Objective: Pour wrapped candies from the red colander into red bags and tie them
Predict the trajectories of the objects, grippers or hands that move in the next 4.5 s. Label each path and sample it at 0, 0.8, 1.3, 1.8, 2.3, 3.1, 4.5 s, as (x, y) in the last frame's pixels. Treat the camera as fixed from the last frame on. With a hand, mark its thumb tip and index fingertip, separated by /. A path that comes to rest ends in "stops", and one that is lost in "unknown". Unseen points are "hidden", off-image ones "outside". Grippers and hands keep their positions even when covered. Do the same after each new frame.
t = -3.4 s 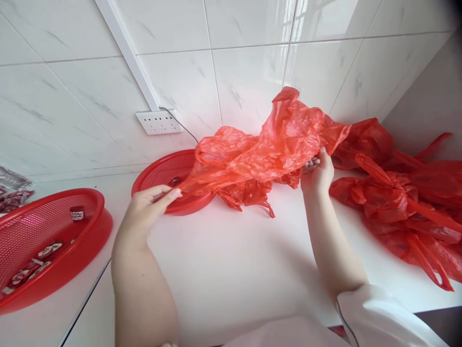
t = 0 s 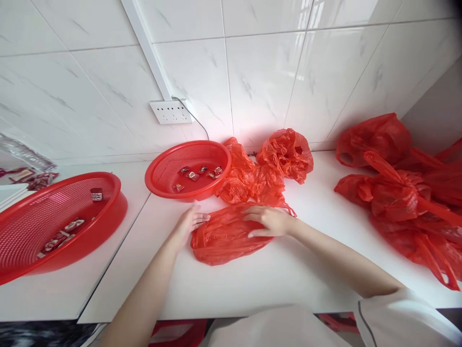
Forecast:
red plastic colander: (188, 170) (197, 142) (223, 142) (222, 149) (227, 149) (221, 149) (226, 152)
dark wrapped candy: hidden (220, 175) (232, 195) (242, 213) (245, 225) stops
red and silver wrapped candy: hidden (229, 194) (229, 194) (229, 194) (230, 196) (233, 230) (233, 230)
red and yellow wrapped candy: (178, 187) (178, 187) (178, 187) (178, 187) (178, 187) (230, 192) (231, 218)
left hand: (202, 202)/(203, 206) (194, 199)/(196, 192) (210, 202)/(210, 195) (211, 202)/(212, 199) (212, 203)/(212, 202) (211, 202)/(213, 200) (212, 202)/(215, 199)
right hand: (250, 237)/(242, 220) (256, 194)/(248, 193) (246, 197)/(238, 186) (240, 215)/(238, 218) (235, 218)/(226, 199) (233, 206)/(225, 201) (238, 209)/(232, 197)

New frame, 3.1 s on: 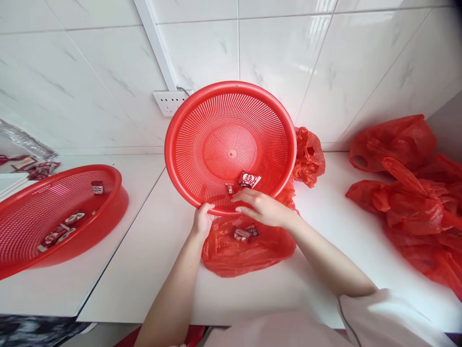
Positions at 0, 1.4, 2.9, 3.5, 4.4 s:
red plastic colander: (230, 148) (236, 151) (242, 152) (227, 149) (228, 150)
red and yellow wrapped candy: (237, 194) (236, 222) stops
red and silver wrapped candy: (230, 189) (234, 191) (240, 259) stops
large red and white candy packet: (250, 179) (250, 179) (256, 182) (244, 223) (217, 249)
dark red wrapped candy: (244, 186) (244, 186) (244, 186) (244, 186) (249, 208)
right hand: (239, 210)/(231, 204) (243, 212)/(238, 198) (256, 192)/(254, 176) (245, 211)/(241, 211) (248, 212)/(244, 210)

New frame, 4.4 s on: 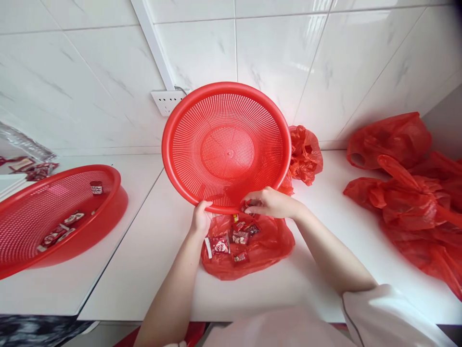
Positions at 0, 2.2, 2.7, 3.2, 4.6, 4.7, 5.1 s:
red plastic bag: (246, 248) (246, 248) (246, 248) (246, 248) (238, 247) (240, 248) (247, 235)
red plastic colander: (227, 148) outside (10, 249) (40, 230) stops
red plastic colander: (54, 219) hidden hidden (168, 166) stops
right hand: (246, 210)/(242, 208) (97, 282)/(114, 245) (76, 261)/(86, 238) (199, 248)/(192, 246) (311, 192)/(308, 186) (313, 194)/(311, 184) (320, 168)/(323, 164)

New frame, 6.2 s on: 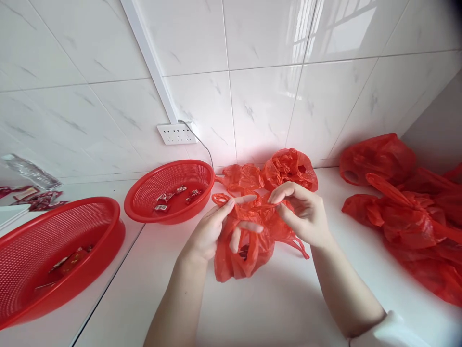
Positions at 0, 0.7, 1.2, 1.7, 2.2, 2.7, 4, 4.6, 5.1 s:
red plastic bag: (244, 243) (237, 257) (235, 262) (238, 230) (247, 233) (248, 246) (243, 239) (250, 243) (254, 232)
left hand: (234, 199)/(253, 201) (218, 206)/(234, 212) (242, 217)/(240, 193) (222, 207)/(222, 222) (247, 204)/(244, 213) (250, 209)/(253, 245) (229, 197)/(237, 193) (236, 199)/(245, 195) (223, 208)/(231, 204)
right hand: (278, 209)/(275, 209) (245, 242)/(239, 207) (237, 237)/(238, 238) (255, 194)/(250, 202) (257, 200)/(263, 207) (261, 206)/(250, 204) (243, 231)/(233, 200) (248, 211)/(254, 218) (268, 210)/(285, 218)

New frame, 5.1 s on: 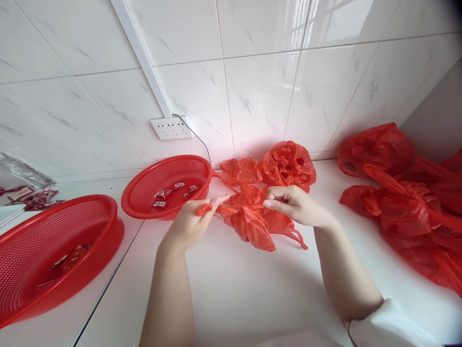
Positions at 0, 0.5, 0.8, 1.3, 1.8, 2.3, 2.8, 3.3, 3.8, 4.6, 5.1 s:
red plastic bag: (250, 225) (253, 246) (253, 248) (373, 199) outside outside outside hidden hidden hidden hidden
red plastic bag: hidden (242, 203) (242, 203) (242, 203) (242, 203) (242, 203) (246, 208) (248, 206) (254, 205) (262, 239) (251, 249)
red plastic bag: (278, 207) (278, 207) (278, 207) (278, 207) (278, 207) (278, 207) (283, 209) (300, 237) stops
left hand: (219, 202)/(228, 198) (219, 221)/(221, 222) (219, 209)/(223, 204) (222, 209)/(222, 203) (231, 211)/(229, 205) (226, 211)/(226, 208) (238, 223)/(239, 214) (230, 195)/(237, 188) (223, 221)/(225, 220) (228, 251)/(240, 269) (256, 242)/(268, 251)
right hand: (265, 203)/(282, 210) (285, 219)/(291, 223) (255, 248)/(253, 239) (396, 190)/(387, 194) (408, 179)/(400, 170) (256, 213)/(257, 203) (271, 213)/(268, 215) (263, 196)/(253, 182) (299, 176)/(293, 169) (247, 218)/(250, 217) (276, 200)/(275, 181)

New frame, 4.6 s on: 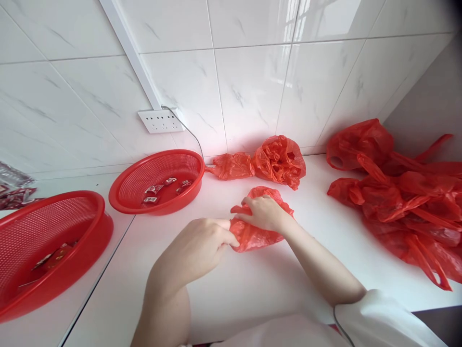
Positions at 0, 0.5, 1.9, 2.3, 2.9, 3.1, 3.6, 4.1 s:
red plastic colander: (157, 181) (157, 181) (157, 181) (157, 181) (157, 181) (157, 181) (156, 180) (173, 155)
red plastic bag: (253, 229) (240, 237) (215, 238) (218, 250) (223, 242) (221, 242) (213, 249) (213, 249)
left hand: (219, 241)/(231, 257) (246, 231)/(257, 239) (203, 246)/(208, 245) (195, 260)/(216, 233) (209, 256)/(217, 226) (207, 241)/(208, 224) (171, 209)/(172, 203) (184, 212)/(185, 207)
right hand: (238, 211)/(241, 210) (265, 190)/(264, 173) unknown

